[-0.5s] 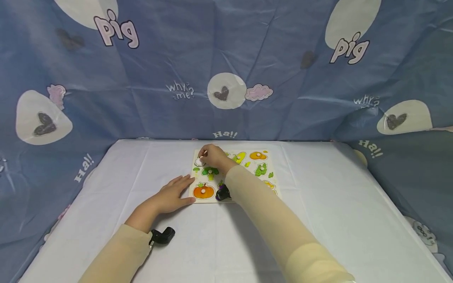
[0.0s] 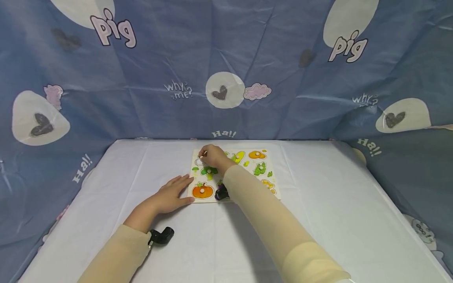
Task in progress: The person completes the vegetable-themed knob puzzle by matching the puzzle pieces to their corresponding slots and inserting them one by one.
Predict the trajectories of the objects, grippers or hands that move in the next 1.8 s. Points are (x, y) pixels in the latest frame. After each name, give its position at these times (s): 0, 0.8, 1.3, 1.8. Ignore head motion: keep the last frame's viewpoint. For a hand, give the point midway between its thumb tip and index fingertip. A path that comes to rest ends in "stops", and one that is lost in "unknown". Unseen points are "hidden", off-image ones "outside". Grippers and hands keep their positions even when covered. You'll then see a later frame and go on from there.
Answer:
right hand: (196, 159) (199, 156) (209, 155) (237, 153)

